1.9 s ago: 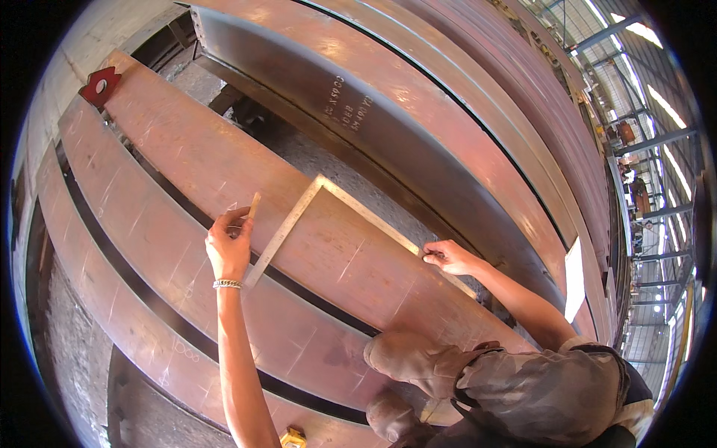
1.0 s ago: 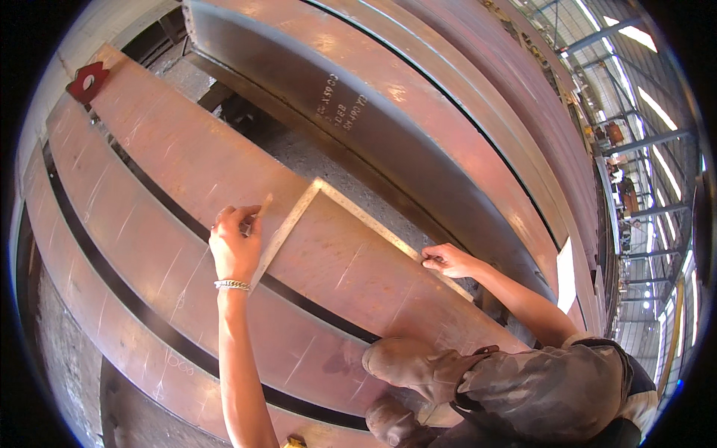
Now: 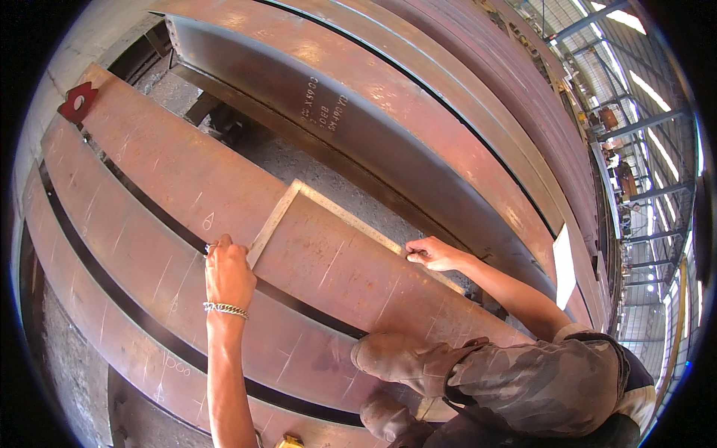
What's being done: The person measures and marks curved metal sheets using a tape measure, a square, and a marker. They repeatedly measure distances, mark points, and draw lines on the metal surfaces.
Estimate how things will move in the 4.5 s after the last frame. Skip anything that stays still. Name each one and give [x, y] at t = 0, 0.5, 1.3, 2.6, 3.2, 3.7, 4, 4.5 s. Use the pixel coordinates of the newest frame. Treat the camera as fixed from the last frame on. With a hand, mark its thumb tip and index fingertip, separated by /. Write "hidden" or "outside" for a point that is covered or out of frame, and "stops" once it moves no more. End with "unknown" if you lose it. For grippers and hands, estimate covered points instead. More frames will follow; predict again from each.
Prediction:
metal L-shaped square: [332, 206] [331, 152] [212, 294] [237, 322] stops
white chalk marker stick: [184, 235] [150, 249] [120, 393] [588, 232] [494, 270] [398, 295] [404, 245] [389, 243]
yellow tape measure: [290, 442] [290, 442] [290, 442] [275, 441] [315, 430] [427, 350] [394, 354] [376, 338]
left hand: [237, 262]/[244, 250] [145, 269]/[141, 256] [128, 412]/[107, 389] [289, 437]/[260, 419] [290, 427]/[275, 395] [413, 329]/[378, 320] [384, 345]/[369, 328] [376, 343]/[362, 321]
right hand: [407, 257]/[417, 256] [411, 216]/[414, 228] [273, 343]/[273, 340] [596, 222]/[583, 213] [475, 339]/[453, 312] [390, 321]/[391, 315] [394, 265]/[399, 262] [385, 253]/[389, 246]

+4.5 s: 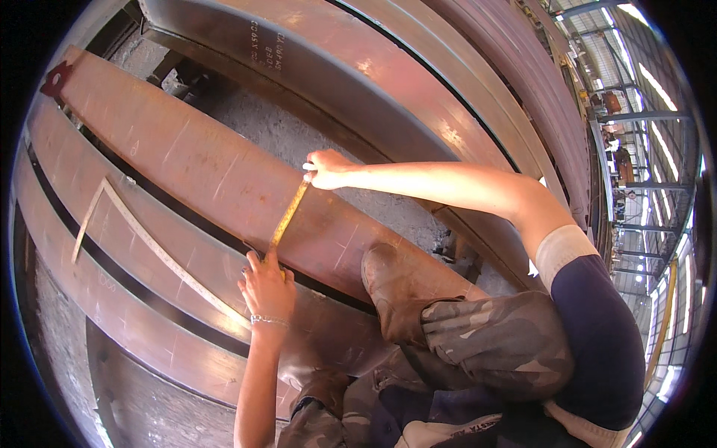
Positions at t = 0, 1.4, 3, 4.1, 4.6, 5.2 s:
white chalk marker stick: [310, 167] [264, 192] [269, 200] [247, 88] [245, 111] [224, 138]
yellow tape measure: [270, 260] [270, 269] [269, 274] [207, 237] [204, 237] [202, 229]
left hand: [283, 271]/[268, 245] [278, 270]/[270, 247] [278, 275]/[269, 250] [219, 237]/[214, 210] [215, 238]/[210, 215] [213, 233]/[209, 213]
right hand: [305, 177]/[312, 171] [274, 205]/[274, 201] [277, 215]/[282, 210] [235, 104]/[242, 104] [245, 119]/[257, 124] [213, 144]/[228, 154]

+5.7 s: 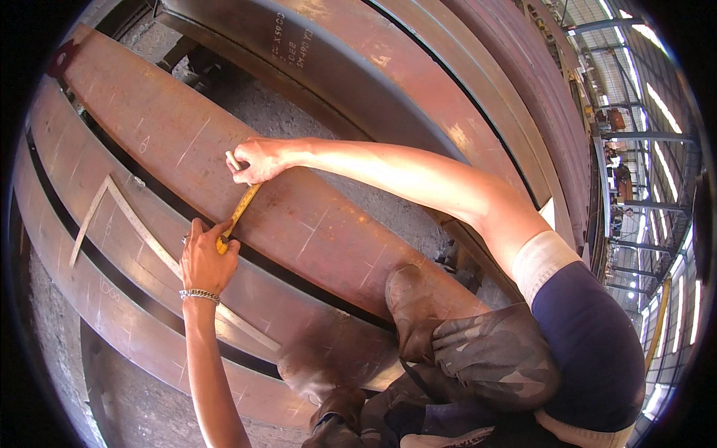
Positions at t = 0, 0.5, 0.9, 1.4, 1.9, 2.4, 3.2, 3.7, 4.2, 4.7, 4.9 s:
white chalk marker stick: [233, 161] [231, 165] [222, 155] [243, 135] [261, 114] [296, 54] [364, 92] [254, 90] [237, 99] [233, 100] [225, 86]
yellow tape measure: [222, 243] [222, 244] [222, 243] [222, 244] [219, 245] [131, 233] [167, 193] [174, 200] stops
left hand: [232, 245]/[227, 223] [232, 244]/[227, 223] [232, 244]/[228, 222] [232, 243]/[227, 222] [226, 241]/[220, 216] [139, 229]/[132, 201] [176, 193]/[174, 176] [180, 199]/[176, 182] stops
right hand: [235, 179]/[244, 176] [237, 184]/[244, 177] [222, 173]/[224, 167] [240, 150]/[244, 146] [253, 132]/[260, 129] [278, 77]/[286, 74] [333, 111]/[338, 102] [250, 98]/[260, 102] [230, 116]/[242, 113] [227, 112]/[239, 111] [211, 91]/[223, 100]

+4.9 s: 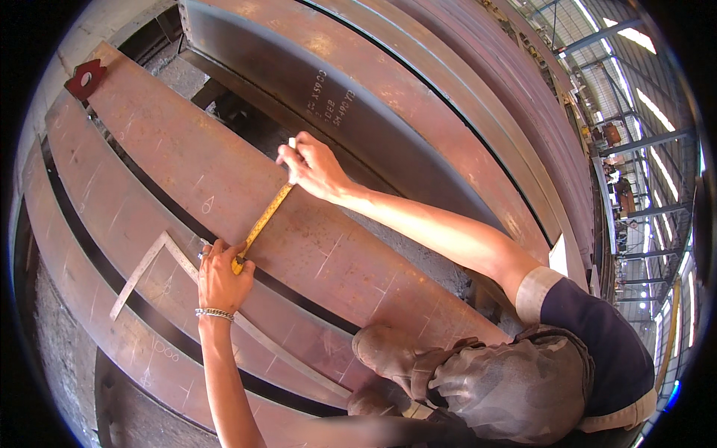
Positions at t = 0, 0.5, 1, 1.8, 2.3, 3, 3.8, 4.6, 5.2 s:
metal L-shaped square: [192, 269] [192, 269] [192, 269] [192, 269] [192, 269] [192, 269] [213, 261] [203, 255] [194, 250]
white chalk marker stick: [292, 151] [259, 183] [255, 187] [254, 171] [290, 145] hidden hidden hidden hidden
yellow tape measure: [237, 264] [238, 264] [237, 263] [236, 263] [199, 310] outside outside [108, 363] [122, 380]
left hand: [245, 264]/[241, 245] [246, 264]/[241, 247] [246, 264]/[241, 247] [244, 264]/[240, 245] [208, 300]/[183, 271] outside outside [89, 352]/[88, 344] [104, 373]/[107, 364]
right hand: [280, 156]/[289, 165] [256, 200]/[263, 200] [257, 205]/[263, 203] [244, 183]/[251, 180] [274, 151]/[283, 168] [249, 324]/[245, 296] [256, 306]/[258, 273] [286, 320]/[294, 301] [287, 319]/[294, 296]

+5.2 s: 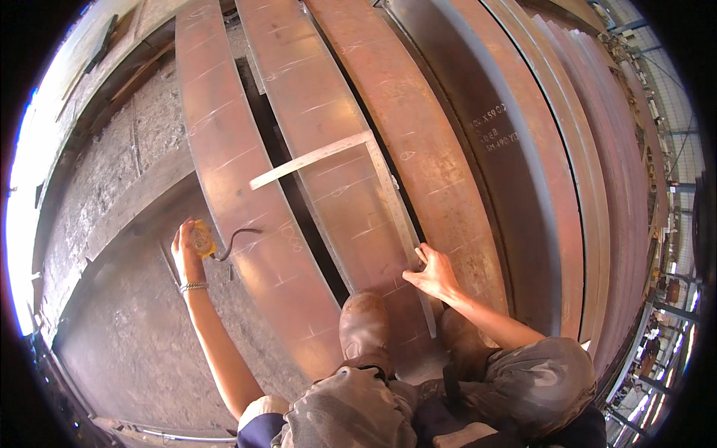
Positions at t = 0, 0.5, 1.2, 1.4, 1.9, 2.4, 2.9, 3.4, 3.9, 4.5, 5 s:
metal L-shaped square: [385, 179] [438, 102] [468, 244] [458, 249] [467, 245] stops
white chalk marker stick: hidden hidden hidden hidden hidden [384, 243] [410, 166] [399, 168] stops
yellow tape measure: [201, 239] [204, 222] [149, 228] [135, 253] [220, 288] [356, 270] [306, 224] [303, 222] stops
left hand: [187, 222]/[193, 217] [184, 203]/[198, 199] [132, 209]/[140, 195] [118, 234]/[123, 218] [228, 283]/[213, 266] [376, 270]/[350, 247] [317, 222]/[316, 210] [306, 219]/[305, 212] stops
right hand: [404, 271]/[417, 257] [490, 204]/[480, 203] [478, 316]/[486, 306] [473, 313]/[479, 305] [460, 247]/[468, 250] [367, 262]/[373, 261] [396, 173]/[397, 177] [384, 178]/[397, 183] [388, 174]/[400, 180] stops

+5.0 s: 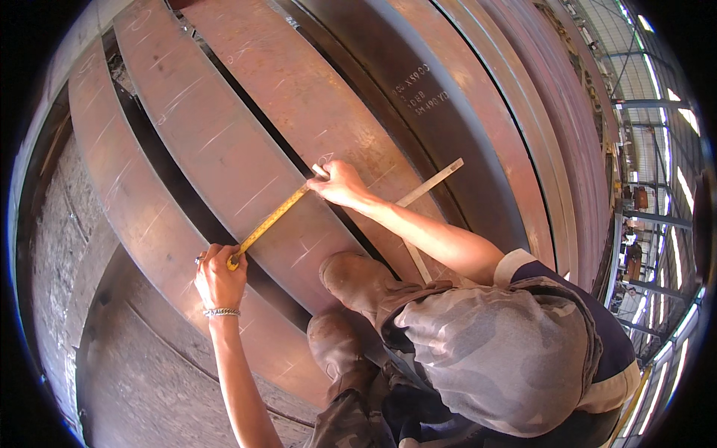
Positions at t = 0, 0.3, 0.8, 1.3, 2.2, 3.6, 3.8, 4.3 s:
white chalk marker stick: [320, 171] [309, 154] [293, 167] [293, 169] [259, 199] [248, 186] [275, 157] [318, 127]
yellow tape measure: [233, 261] [232, 263] [230, 263] [230, 263] [231, 261] [234, 263] [232, 264] [218, 249]
left hand: [239, 256]/[235, 250] [239, 257]/[235, 250] [238, 258]/[235, 249] [239, 259]/[235, 250] [238, 257]/[235, 250] [239, 260]/[237, 252] [239, 260]/[236, 252] [226, 245]/[223, 234]
right hand: [309, 179]/[321, 184] [300, 150]/[306, 164] [290, 183]/[295, 183] [294, 187]/[297, 184] [254, 214]/[260, 213] [237, 196]/[239, 190] [258, 164]/[262, 163] [301, 131]/[302, 134]

